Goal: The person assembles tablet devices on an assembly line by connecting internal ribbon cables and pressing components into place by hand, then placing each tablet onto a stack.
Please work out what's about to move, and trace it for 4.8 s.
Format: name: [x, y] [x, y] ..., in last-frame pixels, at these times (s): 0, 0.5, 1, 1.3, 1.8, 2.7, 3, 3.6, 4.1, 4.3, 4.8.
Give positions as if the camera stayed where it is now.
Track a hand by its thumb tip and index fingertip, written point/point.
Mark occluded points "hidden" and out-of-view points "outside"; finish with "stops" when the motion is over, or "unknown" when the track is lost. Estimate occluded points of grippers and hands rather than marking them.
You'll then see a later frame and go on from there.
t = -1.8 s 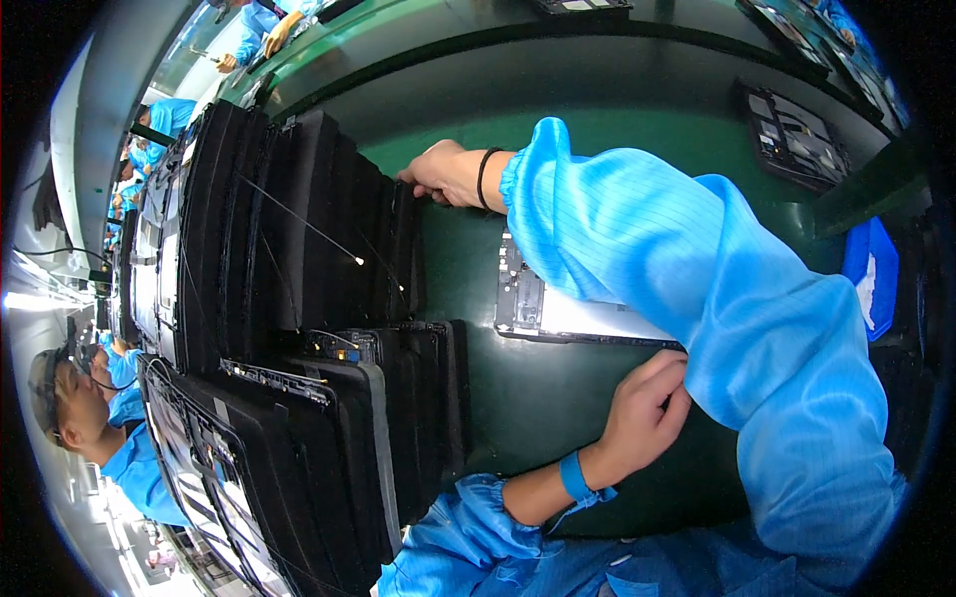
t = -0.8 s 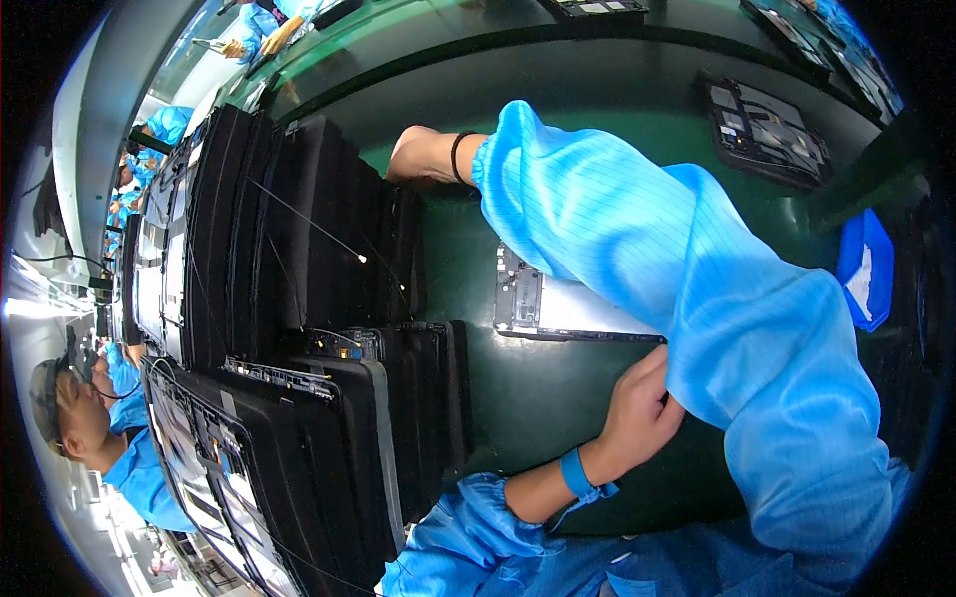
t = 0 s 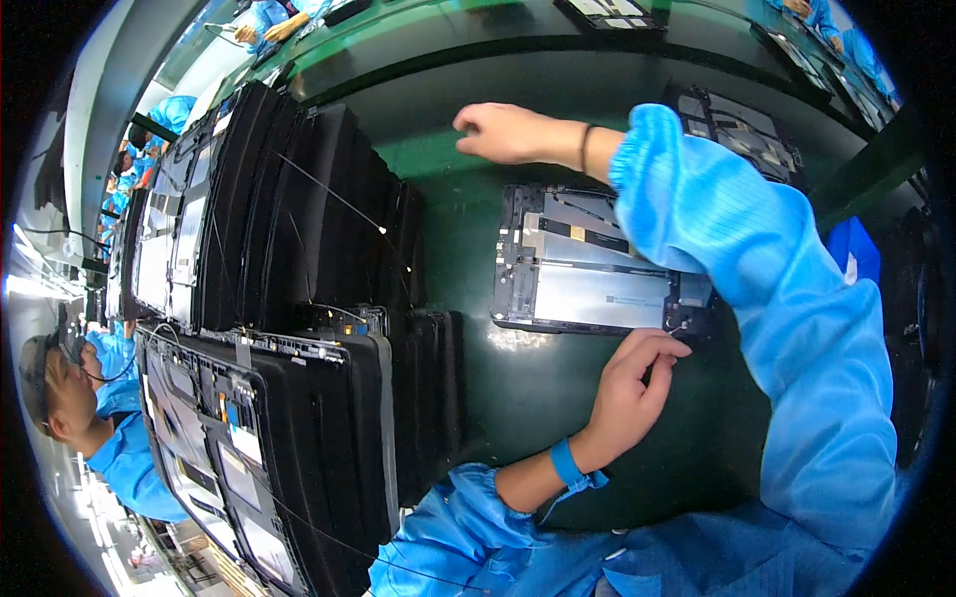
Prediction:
open tablet with ribbon cables: [597, 261] [606, 260] [594, 247] [578, 242] [557, 250] [561, 235] stops
open tablet with ribbon cables: [738, 131] [738, 131] [738, 131] [738, 131] [738, 131] [718, 139] [781, 147] [775, 436] [774, 422] [775, 420] [770, 410]
left hand: [672, 361]/[686, 352] [668, 357]/[683, 338] [658, 326]/[666, 306] [642, 316]/[644, 290] [620, 311]/[626, 298] [666, 335]/[674, 331] [667, 332]/[668, 303] [689, 485]/[701, 452] [692, 230]/[693, 225] [690, 240]/[687, 235] [599, 344]/[626, 322]
right hand: [465, 148]/[467, 135] [598, 204]/[586, 183] [568, 182]/[560, 170] [552, 176]/[548, 168] [544, 183]/[541, 175] [720, 106]/[725, 104] [797, 120]/[784, 92] [799, 445]/[806, 401] [798, 436]/[811, 392] [799, 438]/[812, 394] [794, 420]/[810, 371]

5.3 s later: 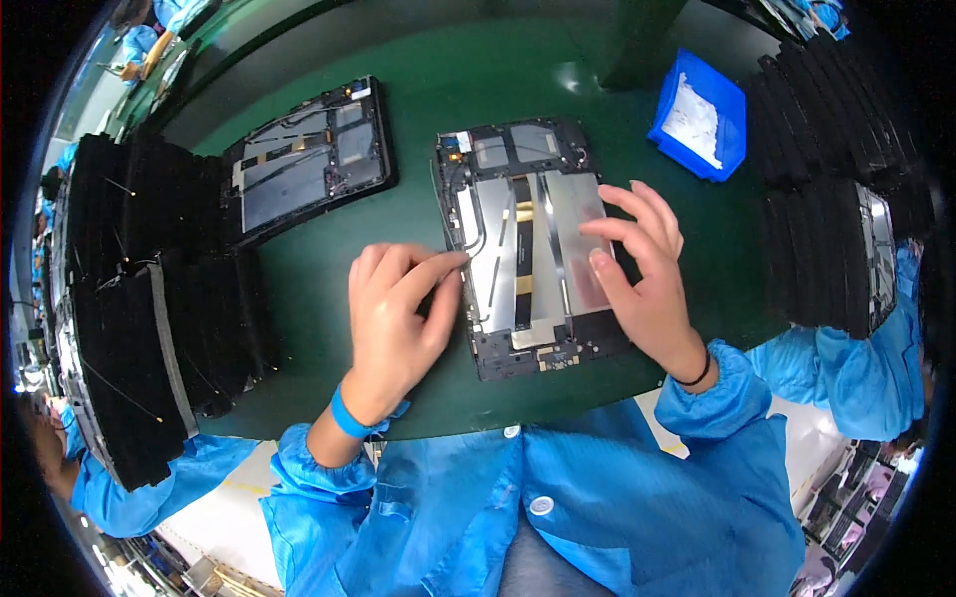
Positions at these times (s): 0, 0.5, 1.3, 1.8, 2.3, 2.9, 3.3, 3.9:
left hand: [452, 279]/[456, 259] [506, 342]/[521, 339] [525, 261]/[516, 249] [522, 258]/[513, 245] [514, 246]/[507, 216] [549, 352]/[570, 341] [549, 365]/[560, 360] [547, 379]/[565, 375]
right hand: [601, 262]/[591, 234] [553, 318]/[546, 293] [711, 141]/[723, 125] [558, 385]/[532, 355] [574, 271]/[570, 235] [577, 334]/[578, 319] [581, 333]/[577, 318] [584, 327]/[587, 317]

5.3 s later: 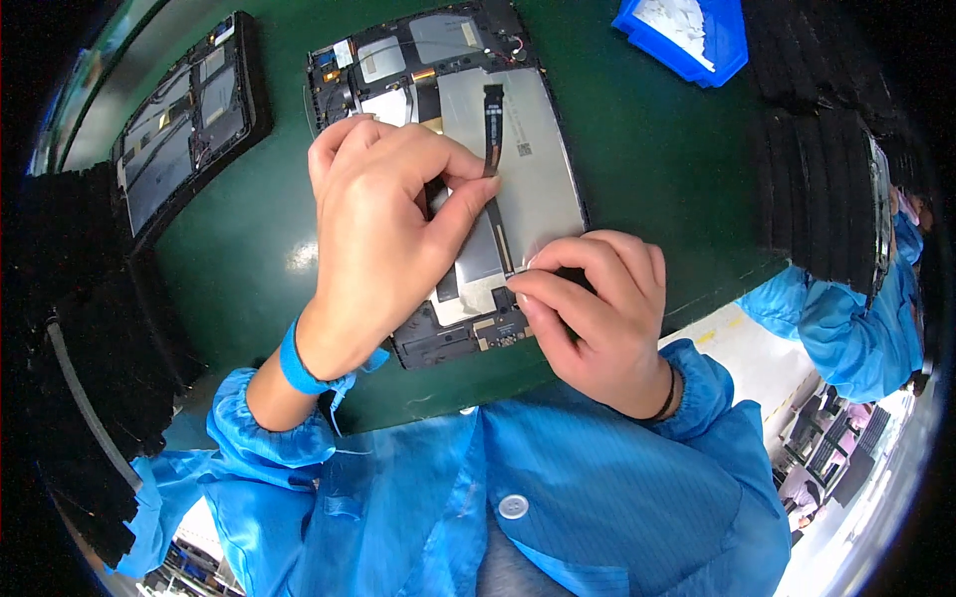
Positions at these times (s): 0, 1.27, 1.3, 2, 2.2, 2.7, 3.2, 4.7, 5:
open tablet with ribbon cables: [456, 187] [456, 187] [456, 187] [450, 159] [446, 227] [267, 38] [172, 122] [167, 129] [167, 129]
left hand: [479, 186]/[463, 187] [478, 188]/[462, 179] [476, 187]/[464, 171] [402, 255]/[330, 135] [381, 250]/[355, 116] [239, 147]/[297, 108] [285, 134]/[338, 113] [408, 167]/[408, 142] [422, 170]/[423, 138]
right hand: [533, 301]/[528, 284] [534, 313]/[517, 260] [535, 304]/[515, 245] [606, 159]/[627, 82] [631, 32]/outside outside [223, 33]/[230, 30] [444, 197]/[403, 161] [450, 183]/[421, 161]

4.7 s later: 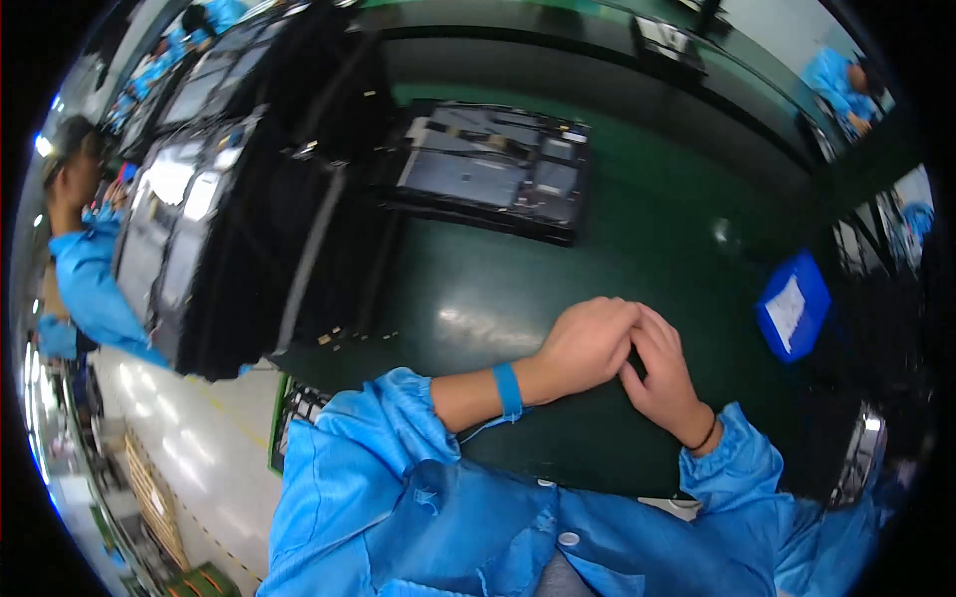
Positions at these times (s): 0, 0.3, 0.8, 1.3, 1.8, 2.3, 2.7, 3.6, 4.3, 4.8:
left hand: [624, 334]/[633, 321] [634, 343]/[646, 327] [614, 335]/[625, 321] [621, 337]/[633, 321] [637, 331]/[645, 314] [645, 326]/[647, 313] [642, 328]/[646, 314] [636, 332]/[644, 317] [639, 330]/[644, 317] [644, 329]/[645, 317]
right hand: [626, 362]/[622, 328] [633, 356]/[630, 335] [619, 352]/[614, 333] [622, 353]/[619, 335] [635, 344]/[632, 329] stops

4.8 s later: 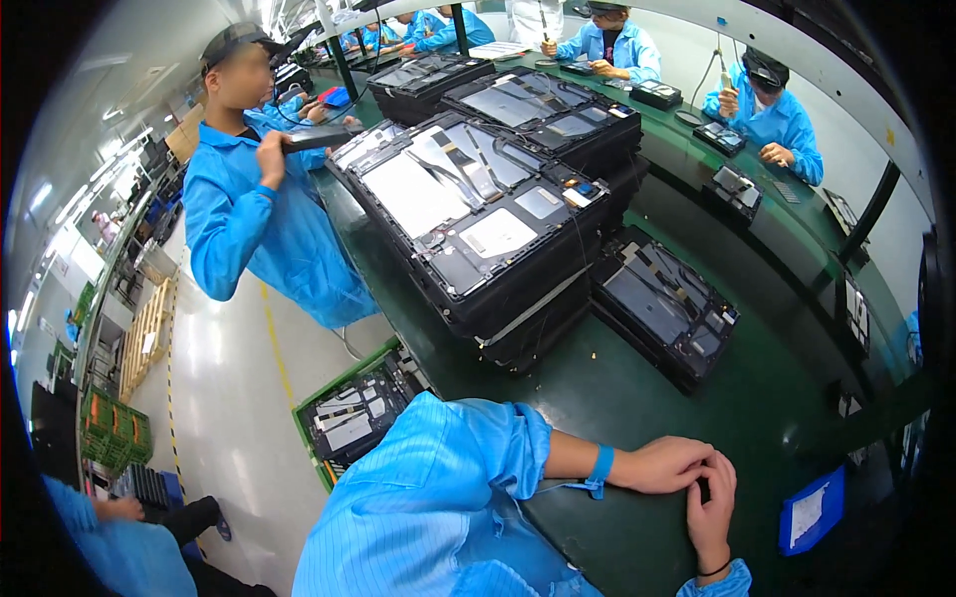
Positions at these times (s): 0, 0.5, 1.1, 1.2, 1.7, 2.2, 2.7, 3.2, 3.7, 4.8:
open tablet with ribbon cables: [851, 418] [851, 418] [851, 418] [851, 418] [851, 418] [810, 380] [819, 404] [833, 404] [824, 313] [678, 485]
left hand: [705, 474]/[709, 466] [705, 473]/[709, 466] [702, 475]/[709, 465] [703, 476]/[711, 468] [683, 473]/[701, 460] [690, 479]/[702, 475] [706, 481]/[712, 479] [709, 477]/[714, 478] [704, 433]/[716, 424] [632, 507]/[666, 465]
right hand: [694, 486]/[699, 472] [695, 484]/[698, 472] [695, 484]/[698, 472] [696, 487]/[701, 473] [692, 478]/[692, 468] [828, 346]/[828, 336] [834, 382]/[838, 364] [855, 343]/[852, 325] [859, 296]/[867, 277] [710, 521]/[741, 494]

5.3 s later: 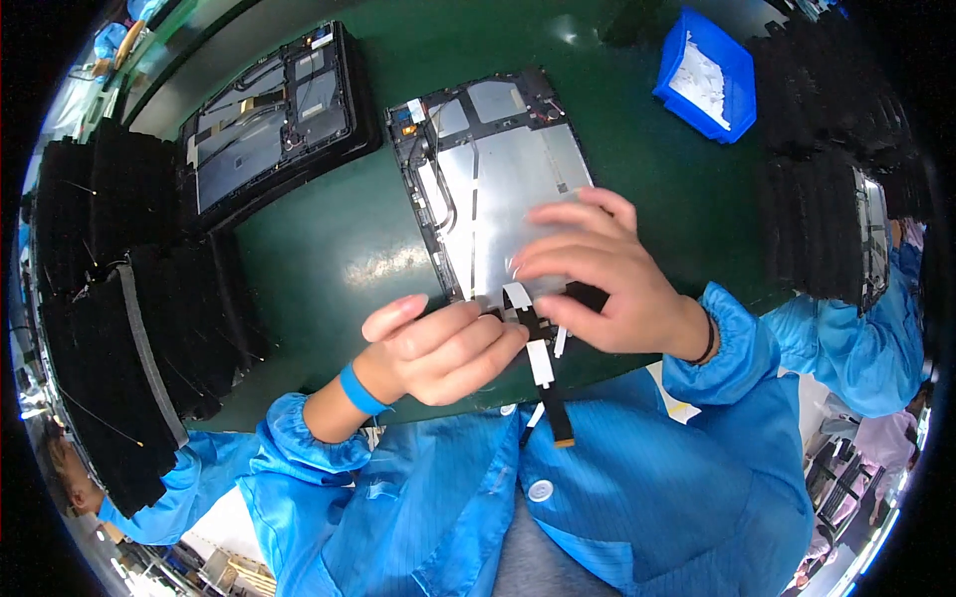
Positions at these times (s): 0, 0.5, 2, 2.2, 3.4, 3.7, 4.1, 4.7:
left hand: [494, 335]/[513, 326] [490, 334]/[506, 327] [487, 224]/[484, 195] [492, 267]/[502, 238] [544, 258]/[551, 246] [540, 224]/[525, 226] stops
right hand: [553, 297]/[535, 277] [558, 246]/[562, 240] [559, 330]/[508, 236] [573, 324]/[541, 266] [726, 98]/[730, 78] [600, 302]/[595, 286] [581, 315]/[574, 301] [580, 312]/[574, 300]

